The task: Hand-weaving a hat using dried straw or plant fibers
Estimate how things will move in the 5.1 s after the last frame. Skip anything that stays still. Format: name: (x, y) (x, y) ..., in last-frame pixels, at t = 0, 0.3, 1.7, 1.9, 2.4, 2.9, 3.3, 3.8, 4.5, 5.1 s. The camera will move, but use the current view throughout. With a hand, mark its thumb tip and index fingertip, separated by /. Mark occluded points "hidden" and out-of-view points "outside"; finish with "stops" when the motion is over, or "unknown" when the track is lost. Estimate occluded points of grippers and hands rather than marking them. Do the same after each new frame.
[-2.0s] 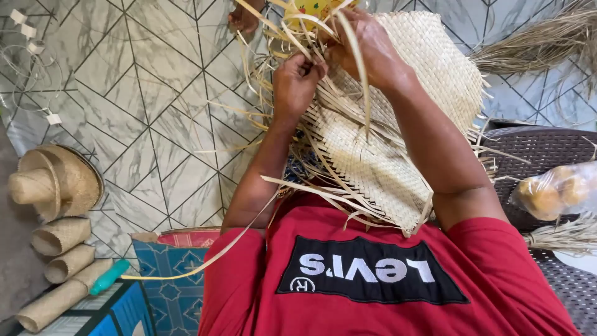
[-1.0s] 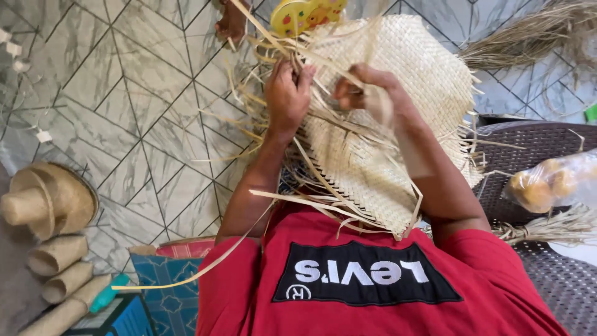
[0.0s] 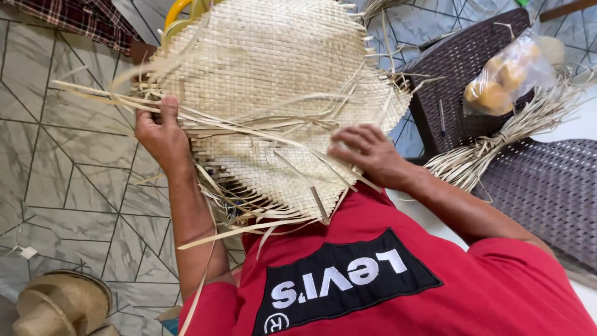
partly woven straw hat: (275, 105) (274, 102) outside (282, 100) (291, 117) (302, 121) (340, 133) (367, 136) (383, 130) (390, 130)
left hand: (173, 96)/(165, 103) (156, 63)/(154, 75) outside (153, 229)/(155, 230) (229, 179)/(221, 186) (235, 153)/(233, 163) (274, 160)/(271, 165) (307, 141)/(298, 140) (306, 136)/(298, 139) (281, 119)/(276, 118)
right hand: (345, 157)/(329, 149) (323, 167)/(306, 149) unknown

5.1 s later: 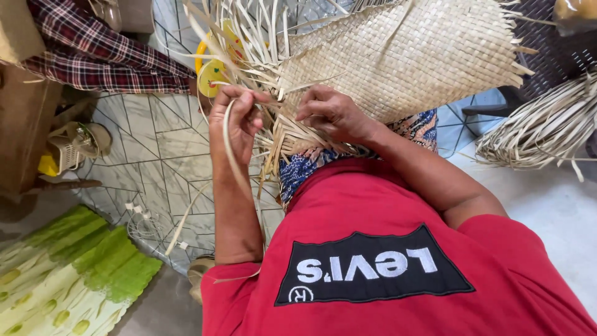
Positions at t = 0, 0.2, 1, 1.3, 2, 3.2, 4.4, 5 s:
partly woven straw hat: (382, 61) (387, 62) (383, 63) (382, 64) (368, 67) (345, 72) (359, 62) (363, 60)
left hand: (244, 93)/(242, 93) (182, 69)/(181, 69) (279, 110)/(270, 110) (286, 104)/(281, 111) (276, 106)/(274, 110) (251, 138)/(260, 126) (271, 89)/(275, 92) (134, 185)/(109, 182)
right hand: (305, 120)/(301, 120) (307, 120)/(301, 119) (305, 111)/(298, 101) (288, 101)/(292, 95) (289, 95)/(282, 91) (275, 88)/(264, 90) (277, 97)/(276, 95) (285, 87)/(277, 97)

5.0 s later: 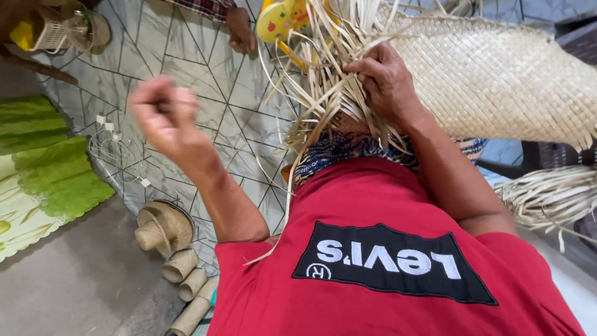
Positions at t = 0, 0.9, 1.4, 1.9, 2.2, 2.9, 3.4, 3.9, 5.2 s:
partly woven straw hat: (452, 75) (471, 88) (460, 86) (465, 86) (469, 84) (473, 85) (470, 80) (467, 82) (472, 92)
left hand: (186, 97)/(162, 81) (346, 100)/(349, 95) (343, 85)/(344, 85) (351, 93)/(351, 96) (353, 86)/(353, 85) (350, 87)/(349, 85) (342, 80)/(346, 79) (347, 82)/(348, 84) (358, 95)/(355, 95)
right hand: (361, 68)/(347, 75) (349, 77)/(352, 78) (358, 106)/(358, 100) (366, 100)/(378, 106) (364, 89)/(371, 98) (354, 78)/(360, 73) (359, 74)/(364, 82) (382, 88)/(381, 83) (368, 70)/(367, 62)

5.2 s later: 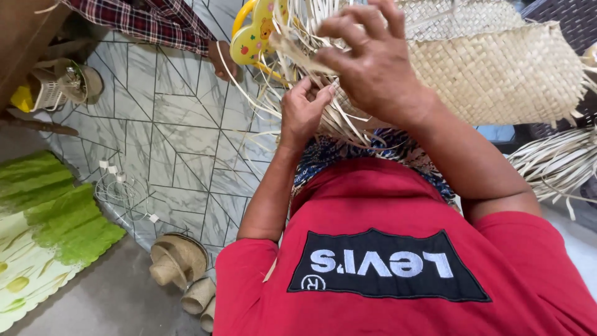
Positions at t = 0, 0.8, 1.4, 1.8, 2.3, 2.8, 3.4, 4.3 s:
partly woven straw hat: (443, 65) (436, 44) (426, 59) (438, 51) (444, 47) (445, 53) (448, 59) (448, 59)
left hand: (331, 90)/(329, 90) (325, 74)/(319, 75) (333, 72)/(319, 85) (323, 78)/(315, 80) (328, 76)/(327, 77) (333, 81)/(327, 79) (324, 87)/(331, 74) (313, 93)/(310, 95)
right hand: (330, 65)/(326, 58) (412, 97)/(399, 87) (409, 174)/(384, 159) (318, 98)/(316, 88) (336, 66)/(332, 53) (336, 68)/(333, 63) (335, 74)/(332, 76) (347, 67)/(339, 48)

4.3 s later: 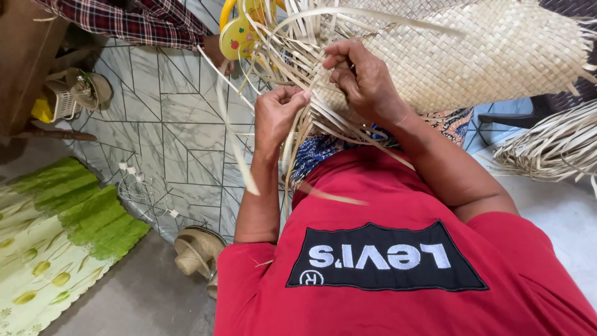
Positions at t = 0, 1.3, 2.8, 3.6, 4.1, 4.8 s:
left hand: (307, 97)/(304, 98) (306, 102)/(313, 94) (323, 99)/(316, 94) (315, 93)/(316, 89) (320, 94)/(323, 95) (325, 97)/(319, 96)
right hand: (337, 70)/(327, 52) (310, 101)/(316, 97) (313, 105)/(313, 106) (334, 101)/(331, 98) (344, 92)/(355, 85) (313, 79)/(321, 80)

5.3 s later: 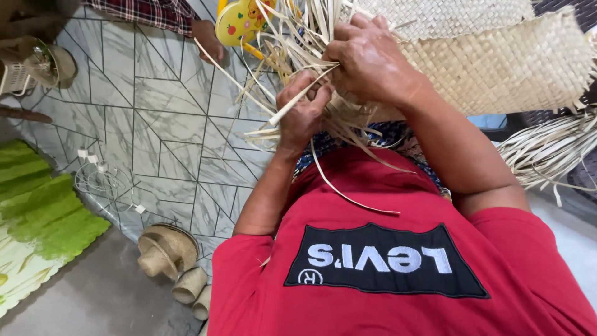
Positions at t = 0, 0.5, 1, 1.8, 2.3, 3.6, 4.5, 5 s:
partly woven straw hat: (448, 58) (454, 52) (445, 36) (423, 49) (434, 33) (446, 49) (427, 54) (434, 49)
left hand: (328, 87)/(325, 88) (326, 83)/(326, 75) (335, 81)/(325, 90) (317, 72)/(316, 73) (328, 77)/(324, 77) (253, 49)/(249, 45) (329, 82)/(326, 85) (330, 80)/(330, 87)
right hand: (334, 67)/(333, 59) (338, 67)/(337, 58) (335, 98)/(342, 98) (556, 116)/(578, 103) (359, 145)/(338, 130) (333, 110)/(337, 89) (336, 77)/(337, 69) (341, 72)/(342, 75)

